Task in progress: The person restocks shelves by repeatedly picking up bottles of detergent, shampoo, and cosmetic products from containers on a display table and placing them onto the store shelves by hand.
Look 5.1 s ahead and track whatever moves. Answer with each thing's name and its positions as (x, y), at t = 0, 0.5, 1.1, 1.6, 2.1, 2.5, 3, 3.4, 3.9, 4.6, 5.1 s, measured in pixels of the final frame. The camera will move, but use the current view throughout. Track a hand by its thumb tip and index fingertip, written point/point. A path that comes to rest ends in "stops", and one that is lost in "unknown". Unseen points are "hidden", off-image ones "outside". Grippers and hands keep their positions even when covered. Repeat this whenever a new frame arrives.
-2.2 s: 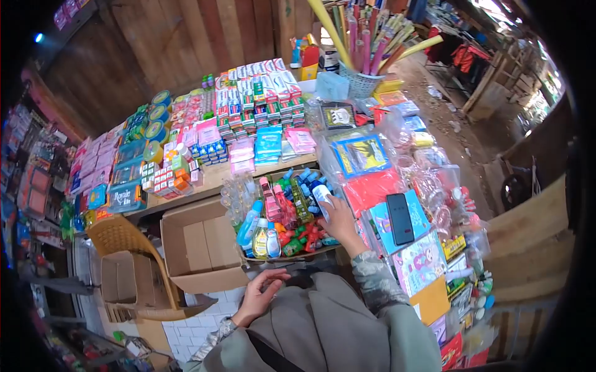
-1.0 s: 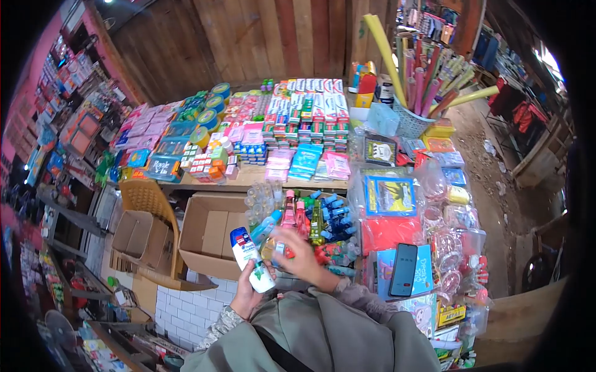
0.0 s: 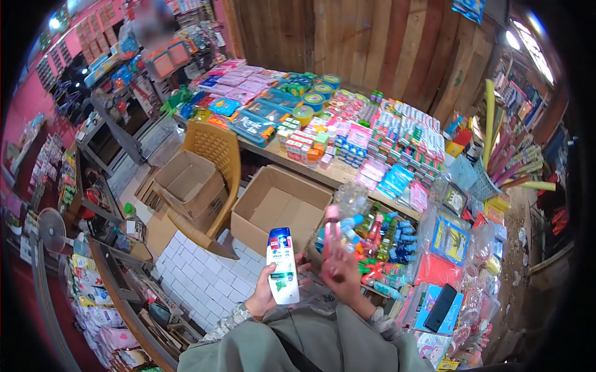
white shampoo bottle with blue cap: (282, 267) (146, 283) (115, 271) (77, 231) (31, 218) (17, 229) (25, 247) stops
clear pink bottle with pink cap: (333, 245) (139, 276) (105, 258) (88, 248) (56, 257) (56, 257) (58, 254) (59, 252) (54, 250) (53, 247) (46, 246)
left hand: (275, 264)/(299, 253) (129, 283)/(144, 272) (111, 277)/(120, 270) (83, 250)/(87, 244) (57, 257)/(54, 267) (55, 255)/(56, 261) (54, 249)/(56, 260) (54, 246)/(57, 259) (50, 244)/(51, 253) (49, 239)/(49, 249) (42, 239)/(42, 249)
right hand: (324, 274)/(329, 262) (159, 293)/(148, 281) (92, 261)/(89, 260) (67, 225)/(63, 229) (30, 207)/(25, 203) unknown

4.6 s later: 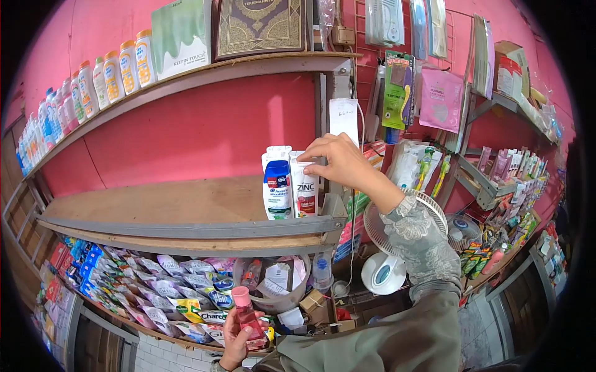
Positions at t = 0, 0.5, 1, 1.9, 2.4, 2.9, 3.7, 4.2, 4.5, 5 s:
clear pink bottle with pink cap: (248, 319) (253, 297) (213, 188) (242, 199) (242, 199) (242, 198) (202, 218) hidden hidden hidden
left hand: (251, 326)/(243, 304) (244, 309)/(241, 282) (209, 294)/(181, 260) (220, 321)/(210, 303) (218, 319)/(212, 302) (216, 321)/(211, 305) (180, 344)/(174, 329) unknown
right hand: (311, 172)/(304, 161) (263, 224)/(250, 198) (218, 157)/(213, 145) (234, 182)/(232, 175) (234, 183)/(232, 175) (235, 188)/(227, 168) (223, 302)/(224, 302) (94, 348)/(99, 353) unknown

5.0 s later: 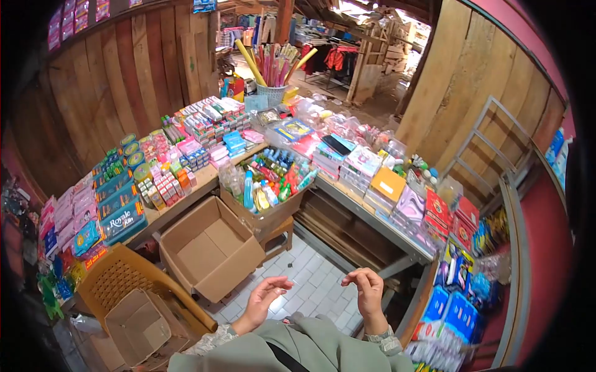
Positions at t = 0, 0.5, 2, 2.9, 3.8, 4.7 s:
clear pink bottle with pink cap: hidden hidden (267, 165) (270, 186) outside hidden
olive green bottle: hidden hidden (276, 150) (261, 158) outside hidden
left hand: (278, 288)/(285, 277) (271, 226)/(275, 219) (267, 164)/(267, 167) (267, 184)/(262, 186) outside unknown
right hand: (359, 274)/(350, 277) (287, 208)/(286, 204) (276, 150)/(272, 145) (265, 163)/(255, 150) outside unknown

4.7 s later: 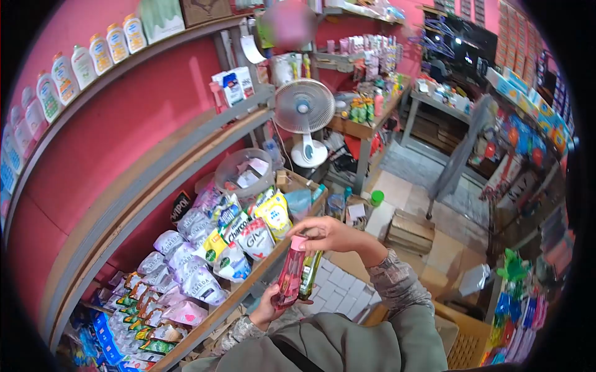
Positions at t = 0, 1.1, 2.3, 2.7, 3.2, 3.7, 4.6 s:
clear pink bottle with pink cap: (292, 272) (196, 70) (211, 100) stops
olive green bottle: (310, 271) (232, 195) (229, 171) (230, 173) (227, 152) (212, 124) (201, 100)
left hand: (276, 286)/(300, 274) (236, 209)/(225, 201) (224, 183)/(223, 177) (227, 185)/(224, 177) (228, 165)/(223, 156) (225, 154)/(205, 144) unknown
right hand: (301, 246)/(290, 238) (199, 58)/(196, 54) (206, 85)/(206, 86) (206, 85)/(205, 85) (197, 94)/(191, 93) (207, 103)/(200, 103) (198, 83)/(197, 83)

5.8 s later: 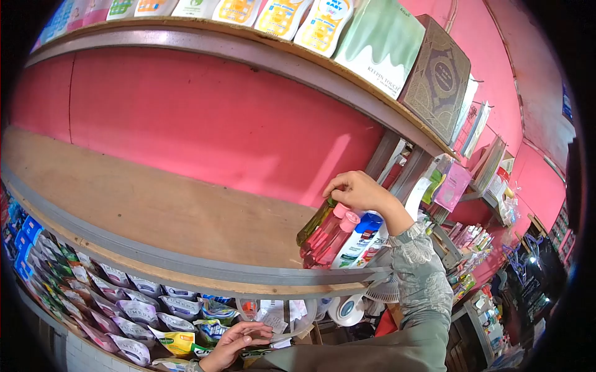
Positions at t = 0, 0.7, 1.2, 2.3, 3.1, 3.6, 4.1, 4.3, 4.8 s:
left hand: (250, 338)/(262, 326) outside outside unknown
right hand: (335, 195)/(329, 192) (366, 365)/(360, 366) outside unknown

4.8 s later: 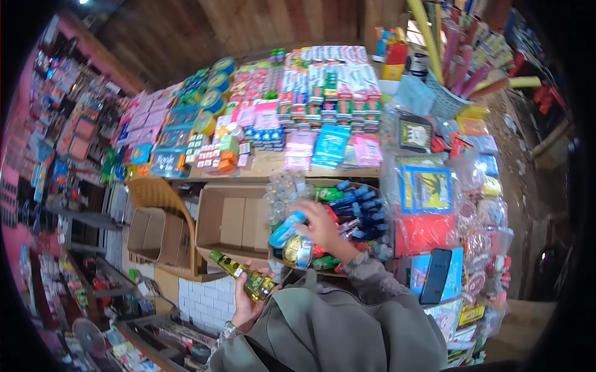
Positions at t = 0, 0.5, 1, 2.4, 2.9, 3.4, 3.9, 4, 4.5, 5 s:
olive green bottle: (244, 276) (204, 306) (152, 341) (95, 348) (89, 357) hidden hidden hidden outside outside
light blue baby cologne bottle: (286, 230) (286, 229) (189, 298) (104, 339) (98, 348) (105, 366) (114, 369) stops
left hand: (242, 273)/(253, 262) (215, 307)/(229, 296) (166, 342)/(178, 329) (99, 346)/(102, 341) (96, 355)/(98, 353) (97, 360)/(98, 363) (105, 364)/(108, 367) stops
right hand: (297, 226)/(296, 207) (298, 219)/(295, 209) (186, 297)/(176, 286) (90, 346)/(92, 350) (81, 356)/(82, 360) unknown

